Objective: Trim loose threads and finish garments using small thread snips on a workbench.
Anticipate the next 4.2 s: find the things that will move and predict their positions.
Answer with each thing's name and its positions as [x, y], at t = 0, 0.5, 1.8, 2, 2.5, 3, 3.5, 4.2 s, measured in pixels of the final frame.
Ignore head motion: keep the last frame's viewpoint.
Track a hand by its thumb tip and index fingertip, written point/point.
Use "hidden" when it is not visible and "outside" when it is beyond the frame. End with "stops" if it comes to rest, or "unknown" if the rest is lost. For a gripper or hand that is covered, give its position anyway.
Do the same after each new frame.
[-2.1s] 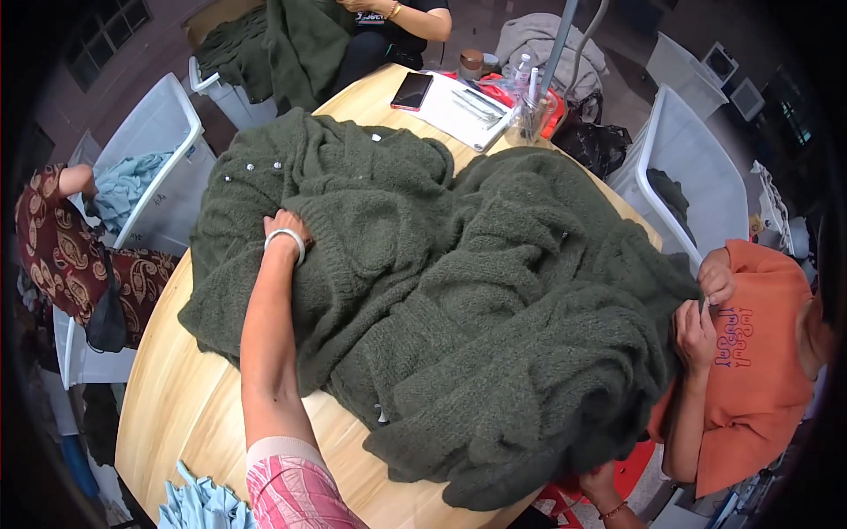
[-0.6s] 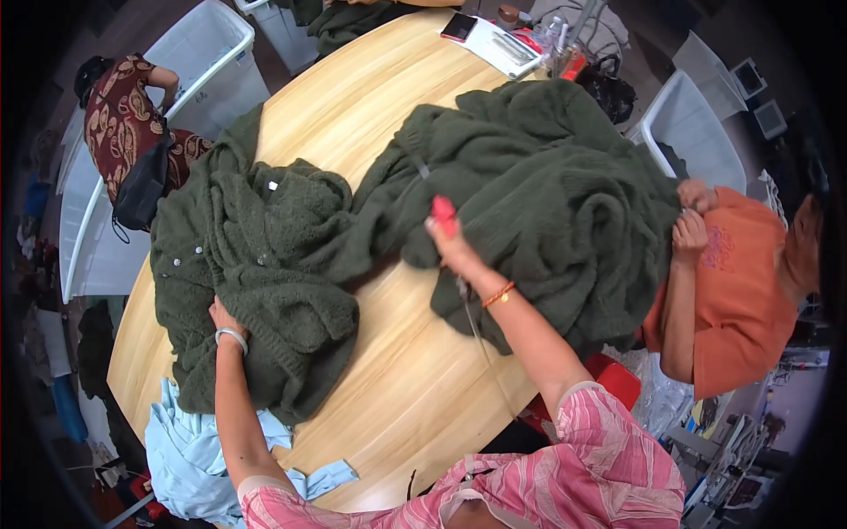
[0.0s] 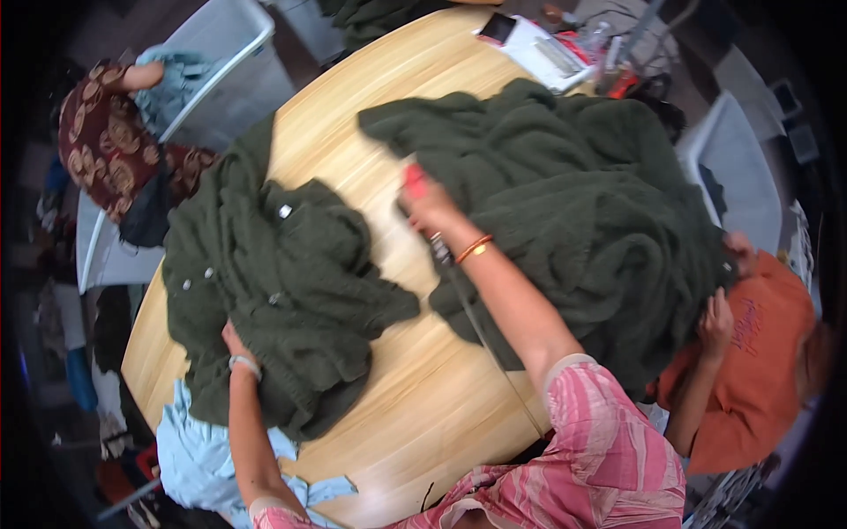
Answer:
red-handled tool with long metal tip and hose: [413, 177] [410, 285] outside outside outside outside outside [477, 528]
dark green buttoned cardigan: [262, 315] [302, 364] [337, 519] [346, 494] [352, 506] [338, 484] [338, 508] [341, 494]
pile of dark green cardigans: [576, 225] [576, 242] stops
left hand: [259, 320]/[248, 304] [350, 381]/[344, 360] [445, 526]/[435, 521] [447, 500]/[436, 487] [436, 505]/[425, 496] [370, 470]/[361, 466] [384, 497]/[379, 493] [419, 483]/[395, 478]
right hand: [398, 186]/[408, 179] [407, 307]/[407, 277] outside/[492, 528] outside outside/[448, 526] outside/[475, 528] outside outside/[489, 522]

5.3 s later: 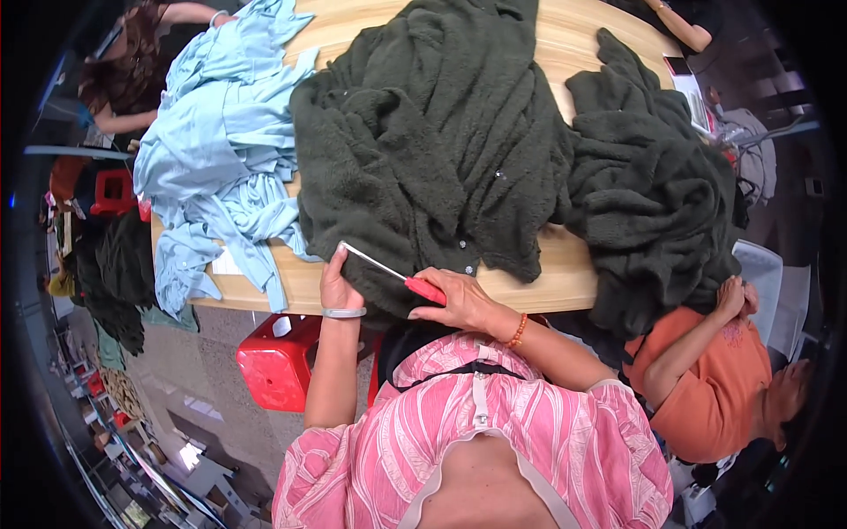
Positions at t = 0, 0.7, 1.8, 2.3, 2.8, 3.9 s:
red-handled tool with long metal tip and hose: [420, 287] [607, 253] [594, 235] [590, 224] [583, 228] [550, 196]
dark green buttoned cardigan: [377, 205] [406, 180] [398, 179] [394, 175] [396, 181] [388, 178]
left hand: [344, 244]/[346, 232] [483, 89]/[477, 72] [548, 173]/[545, 165] [516, 133]/[514, 131] [495, 131]/[491, 135] [478, 145]/[483, 139]
right hand: [416, 313]/[418, 279] [596, 263]/[602, 252] [594, 249]/[599, 241] [590, 236]/[597, 227] [582, 240]/[588, 228] [551, 216]/[559, 206]

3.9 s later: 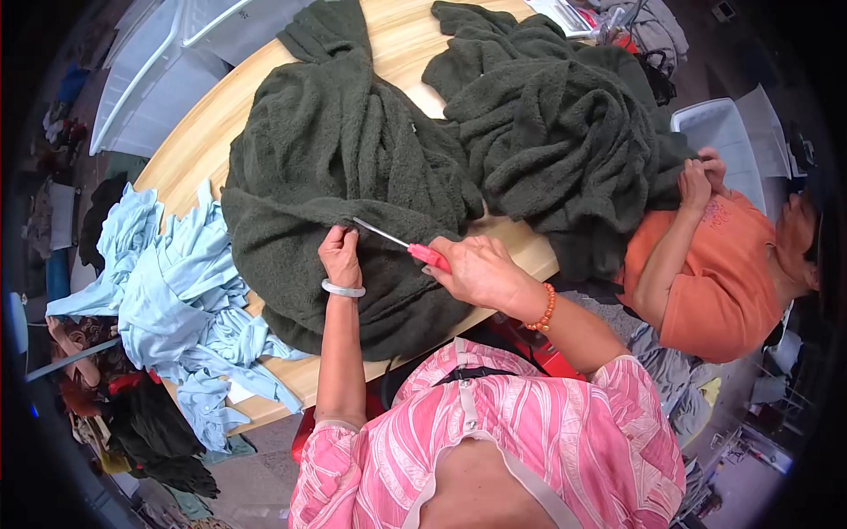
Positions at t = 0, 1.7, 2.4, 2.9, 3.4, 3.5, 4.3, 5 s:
red-handled tool with long metal tip and hose: [422, 253] hidden [612, 262] [509, 275] [583, 281] [582, 282] [544, 292] [519, 293]
dark green buttoned cardigan: [331, 258] [542, 100] [565, 120] [565, 120] [565, 120] [565, 120] [565, 120] hidden
dark green buttoned cardigan: [351, 145] [351, 145] [351, 145] [346, 157] [424, 127] [424, 127] [365, 162] [357, 167]
left hand: [354, 228]/[354, 220] [623, 343]/[655, 339] [461, 200]/[450, 161] [446, 192]/[450, 184] [534, 233]/[555, 201] [531, 230]/[554, 201] [483, 260]/[486, 239] [463, 261]/[464, 238]
right hand: [430, 272]/[437, 254] [709, 140]/[721, 109] [598, 274]/[619, 241] [514, 286]/[511, 263] [582, 302]/[587, 287] [581, 302]/[586, 288] [545, 306]/[550, 286] [522, 307]/[526, 299]

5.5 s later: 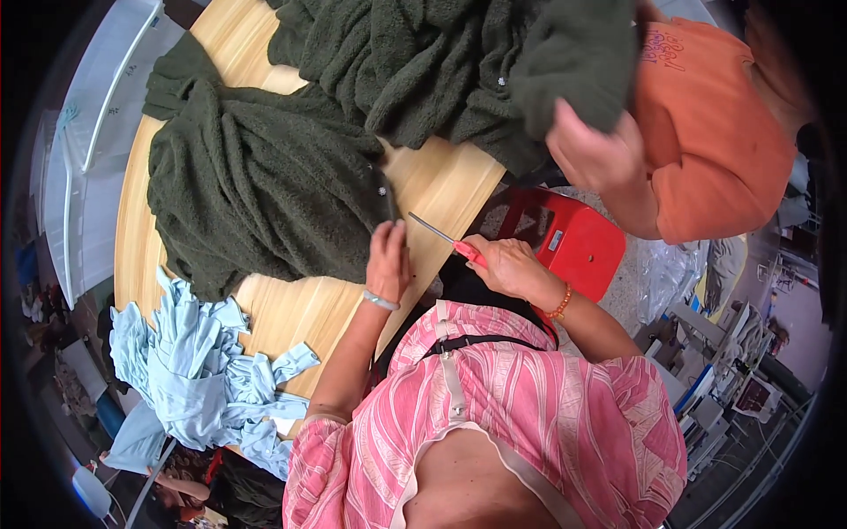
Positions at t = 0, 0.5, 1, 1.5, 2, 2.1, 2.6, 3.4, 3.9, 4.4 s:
red-handled tool with long metal tip and hose: [464, 249] [480, 261] [482, 254] [468, 223] [443, 190] [456, 210] [494, 233] [408, 245] [406, 248] [286, 274]
dark green buttoned cardigan: [265, 188] [279, 194] [283, 190] [281, 165] [278, 166] [277, 166] [242, 199] [236, 265] [199, 273] [195, 403]
left hand: [406, 252]/[401, 224] [435, 264]/[428, 235] [435, 255]/[433, 234] [416, 198]/[392, 161] unknown
right hand: [473, 264]/[476, 245] [491, 275]/[492, 254] [493, 269]/[497, 252] [479, 238]/[486, 223] [457, 204]/[468, 198] [470, 221]/[479, 214] [495, 249]/[491, 223] [408, 261]/[403, 236] [409, 261]/[404, 237] [298, 289]/[290, 269]

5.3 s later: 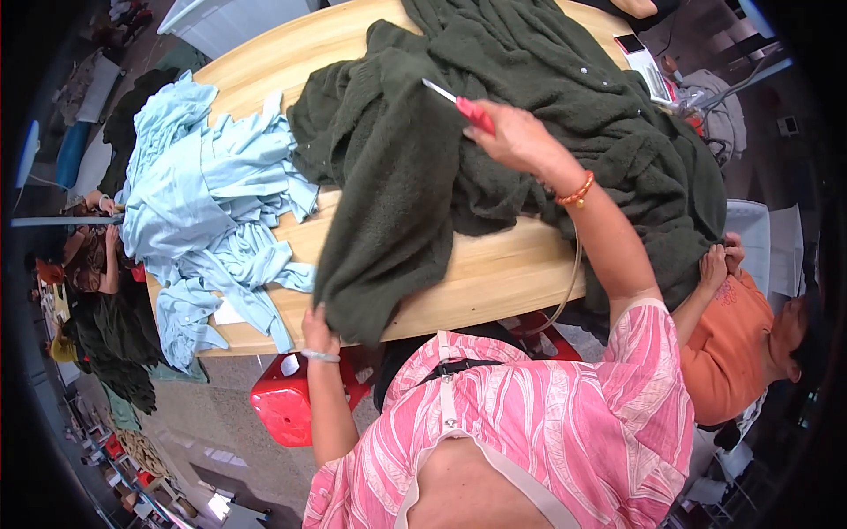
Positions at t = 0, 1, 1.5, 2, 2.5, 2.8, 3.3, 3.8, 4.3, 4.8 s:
red-handled tool with long metal tip and hose: [471, 111] [561, 216] [529, 226] [517, 239] [506, 260] [504, 264] [477, 302] [460, 296] [468, 285] [438, 276]
dark green buttoned cardigan: [384, 185] [353, 166] [327, 164] [324, 183] [338, 181] [328, 188] [336, 191] [333, 198] [336, 188] [338, 187]
left hand: [323, 305]/[319, 296] [301, 200]/[277, 190] [371, 172]/[321, 187] [343, 245]/[334, 235] [385, 245]/[369, 229] [404, 239]/[371, 229] [375, 256]/[372, 245] [376, 253]/[378, 249] [371, 222]/[373, 215] [340, 237]/[344, 224]
right hand: [477, 128]/[479, 107] [554, 224]/[558, 206] [522, 238]/[527, 218] [516, 250]/[518, 230] [504, 271]/[503, 252] [504, 275]/[502, 257] [484, 313]/[481, 299] [468, 309]/[464, 293] [470, 301]/[471, 281] [448, 285]/[448, 273]

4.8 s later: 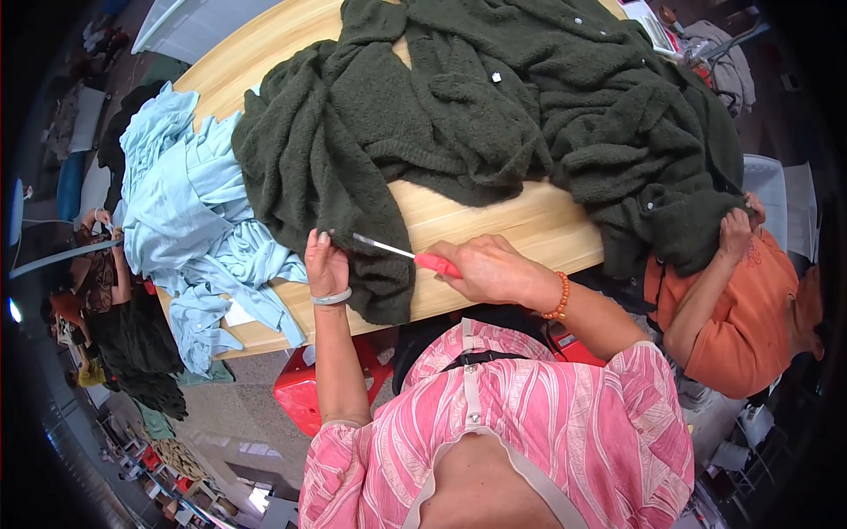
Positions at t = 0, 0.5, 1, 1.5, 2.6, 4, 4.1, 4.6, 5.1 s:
red-handled tool with long metal tip and hose: [431, 263] [434, 222] [415, 218] [409, 226] [454, 259] hidden hidden [647, 252] [566, 233]
dark green buttoned cardigan: [315, 179] [316, 165] [314, 156] [309, 161] [308, 185] [711, 111] [697, 120] [658, 161] [658, 161]
dark green buttoned cardigan: [434, 112] [434, 112] [434, 112] [434, 112] [434, 112] [434, 112] [434, 112] [443, 94] [429, 134]
left hand: [324, 233]/[326, 218] [305, 203]/[297, 196] [302, 184]/[305, 174] [324, 183]/[321, 187] [341, 253]/[343, 245] [769, 237]/[771, 211] [755, 229]/[757, 208] [522, 161]/[531, 119] [480, 257]/[480, 250]
right hand: [444, 273]/[443, 258] [441, 237]/[441, 219] [427, 226]/[422, 209] [426, 231]/[428, 219] [467, 276]/[467, 262] [772, 186]/[782, 166] [759, 192]/[770, 176] [637, 253]/[649, 235] [565, 245]/[563, 215]

